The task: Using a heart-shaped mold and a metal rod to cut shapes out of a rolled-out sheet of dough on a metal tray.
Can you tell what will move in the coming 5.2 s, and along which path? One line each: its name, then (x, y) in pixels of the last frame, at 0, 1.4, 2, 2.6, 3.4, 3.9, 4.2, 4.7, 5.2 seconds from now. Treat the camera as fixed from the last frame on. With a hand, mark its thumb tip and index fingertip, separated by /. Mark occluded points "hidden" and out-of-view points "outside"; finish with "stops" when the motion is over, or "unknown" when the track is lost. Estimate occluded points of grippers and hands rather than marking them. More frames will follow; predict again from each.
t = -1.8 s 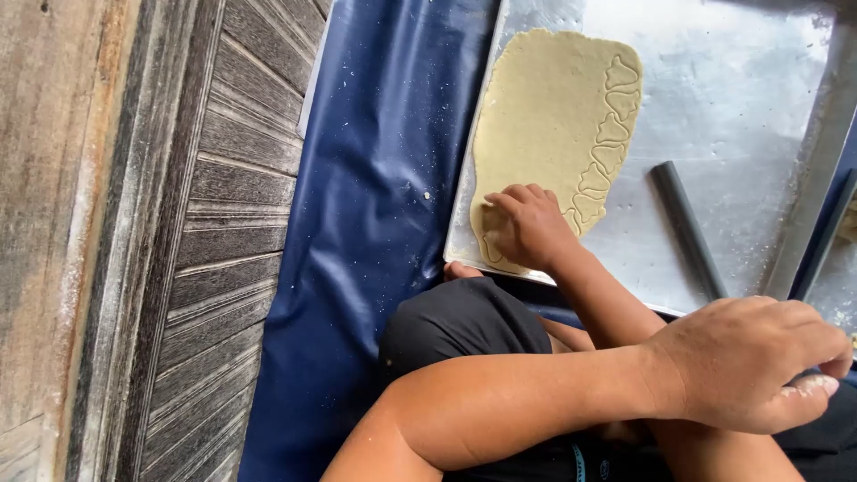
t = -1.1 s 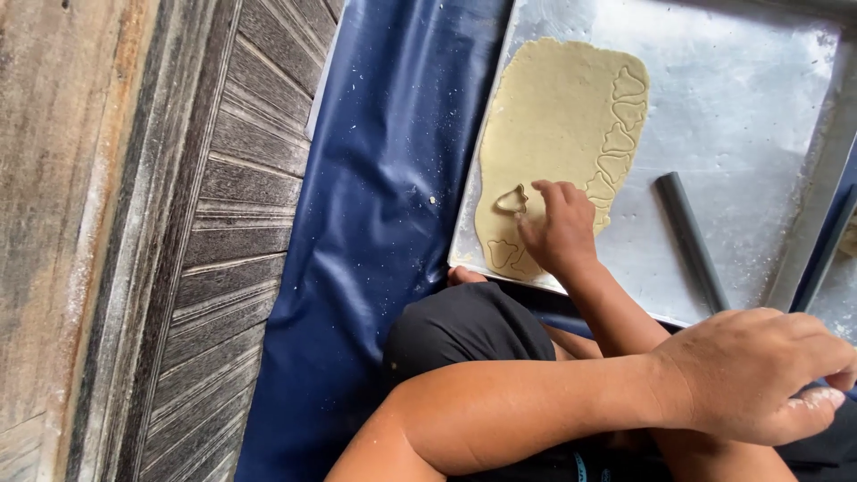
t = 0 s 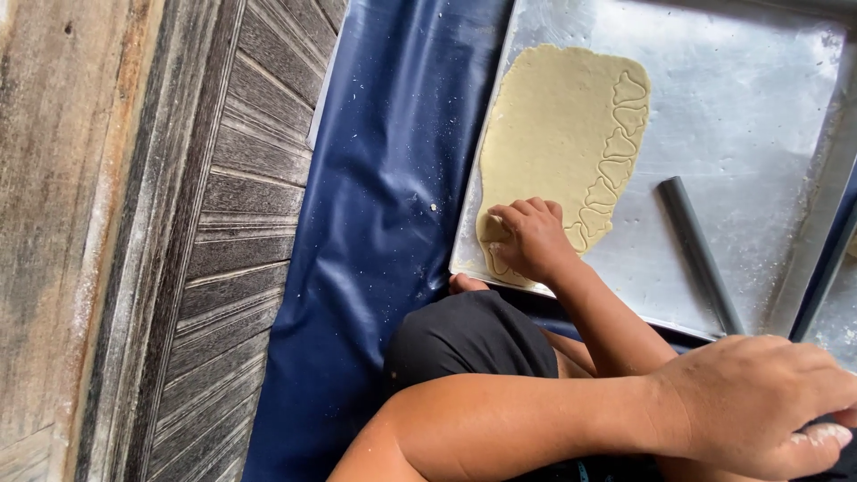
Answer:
grey metal rod: (700, 254) (700, 254) (700, 254) (700, 254) (700, 254) (596, 222) (541, 229) (526, 204) (504, 178)
left hand: (837, 437)/(835, 418) (421, 237)/(404, 206) (418, 255)/(400, 217) stops
right hand: (504, 250)/(493, 216) (499, 245)/(489, 210) (498, 241)/(490, 200) (496, 242)/(487, 202) (584, 202)/(592, 176) (555, 218)/(543, 216) (503, 238)/(482, 216) (462, 263)/(471, 206) (431, 256)/(450, 184)

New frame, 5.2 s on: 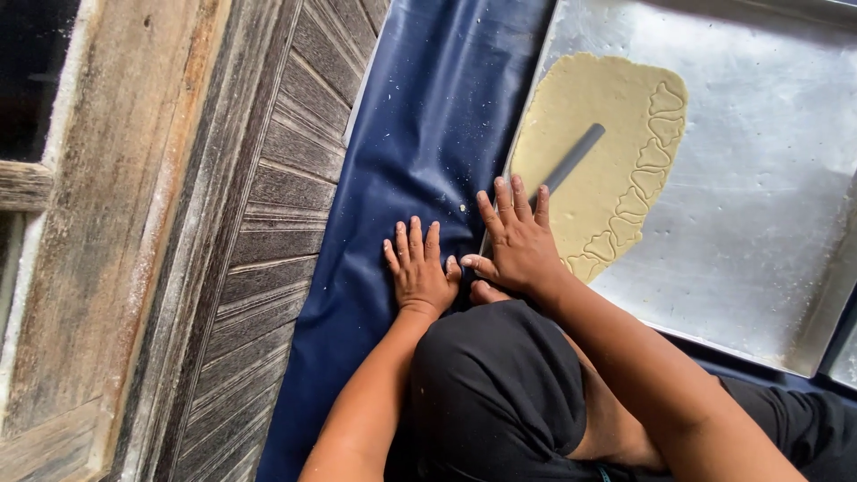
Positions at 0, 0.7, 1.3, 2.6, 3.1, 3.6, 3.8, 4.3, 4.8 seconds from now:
small metal cookie cutter: (519, 233) (519, 233) (519, 233) (519, 233) (519, 233) (515, 237) (517, 238) (557, 225) (551, 239)
grey metal rod: (542, 191) (559, 212) (579, 230) (583, 235) (587, 298) stops
right hand: (462, 265)/(484, 194) (552, 223)/(536, 218) (518, 224)/(530, 189) (530, 261)/(559, 214) (555, 255)/(556, 237) (521, 252)/(519, 228) (528, 251)/(521, 230) (573, 251)/(547, 219) (560, 262)/(544, 226)

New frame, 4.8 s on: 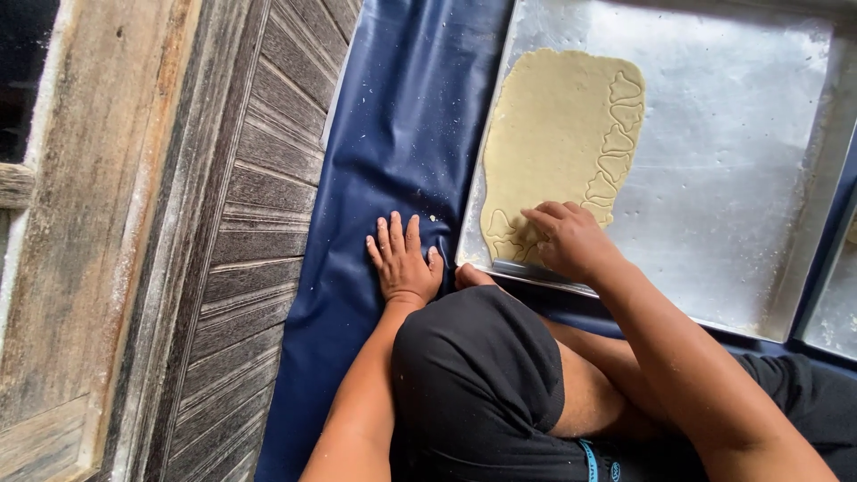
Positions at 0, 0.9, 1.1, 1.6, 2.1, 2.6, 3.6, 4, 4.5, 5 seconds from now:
grey metal rod: (573, 283) (573, 283) (573, 283) (571, 284) (578, 269) (556, 236) (558, 206) (551, 224) (557, 213) (558, 211)
right hand: (543, 248)/(526, 215) (535, 247)/(534, 215) (528, 248)/(532, 222) (567, 300)/(564, 278) (552, 276)/(548, 253) (524, 245)/(516, 211) (547, 218)/(538, 196) (536, 236)/(529, 209) (507, 190)/(522, 161) (557, 218)/(540, 204)

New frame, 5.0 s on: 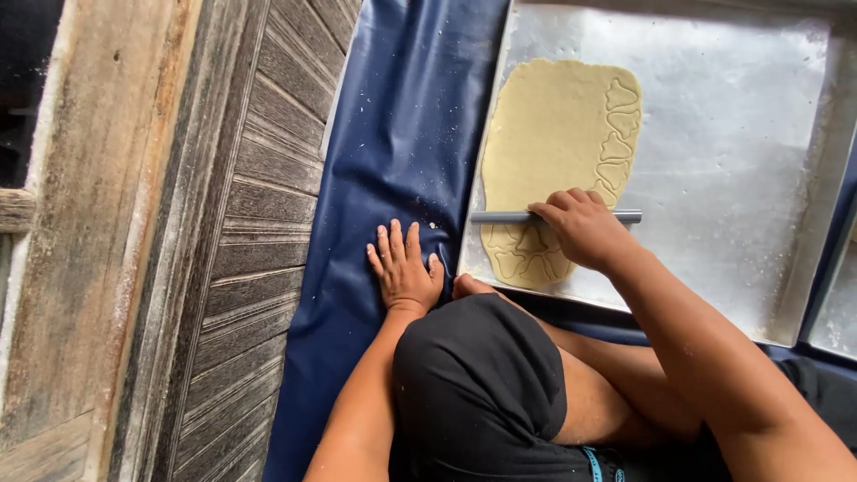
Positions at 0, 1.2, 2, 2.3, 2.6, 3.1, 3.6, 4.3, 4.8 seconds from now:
small metal cookie cutter: (533, 234) hidden (528, 247) (525, 243) (533, 241) (555, 214) (554, 229) stops
grey metal rod: (556, 217) (555, 247) (551, 268) stops
right hand: (555, 224)/(537, 211) (498, 296)/(513, 233) (545, 259)/(526, 244) (540, 255)/(530, 249) (541, 259)/(527, 236) (572, 231)/(554, 201) (557, 253)/(561, 216) (558, 254)/(568, 211) (554, 253)/(561, 219)

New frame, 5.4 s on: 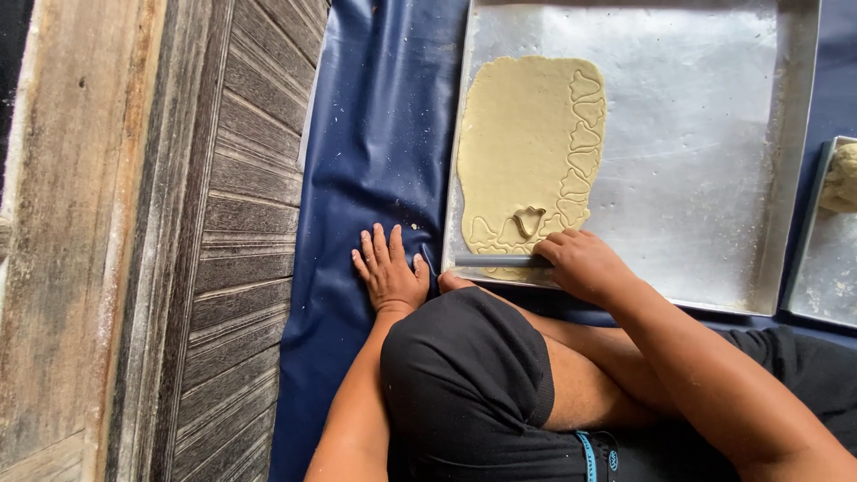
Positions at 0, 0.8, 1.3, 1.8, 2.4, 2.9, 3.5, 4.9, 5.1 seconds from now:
small metal cookie cutter: (529, 221) (529, 221) (529, 221) (529, 221) (529, 221) (527, 221) (525, 222) (511, 190) (488, 207)
grey metal rod: (537, 261) (538, 232) (535, 225) (539, 183) (539, 214) (539, 219) (531, 276) stops
right hand: (554, 274)/(546, 257) (503, 262)/(512, 220) (485, 250)/(512, 198) (511, 151)/(523, 120) (535, 220)/(524, 206) (485, 264)/(507, 199) (535, 243)/(524, 211) (521, 192)/(499, 185) (508, 214)/(487, 209)

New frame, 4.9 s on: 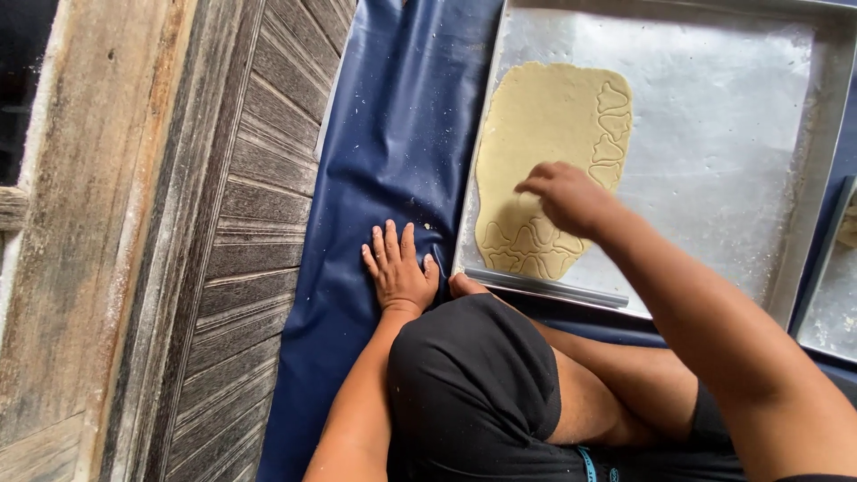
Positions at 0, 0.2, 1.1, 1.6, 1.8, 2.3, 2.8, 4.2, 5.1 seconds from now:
small metal cookie cutter: (534, 197) (509, 212) (527, 205) (515, 212) (514, 212) (517, 211) (518, 213) stops
grey metal rod: (546, 287) (546, 287) (546, 287) (546, 287) (546, 287) (546, 287) (546, 287) (543, 291) (557, 212)
right hand: (544, 201)/(523, 191) (528, 221)/(508, 215) (541, 200)/(532, 178) (522, 236)/(512, 197) (521, 231)/(510, 198) (527, 229)/(513, 201) (543, 222)/(521, 201) (554, 311)/(576, 296) (575, 214)/(566, 203)

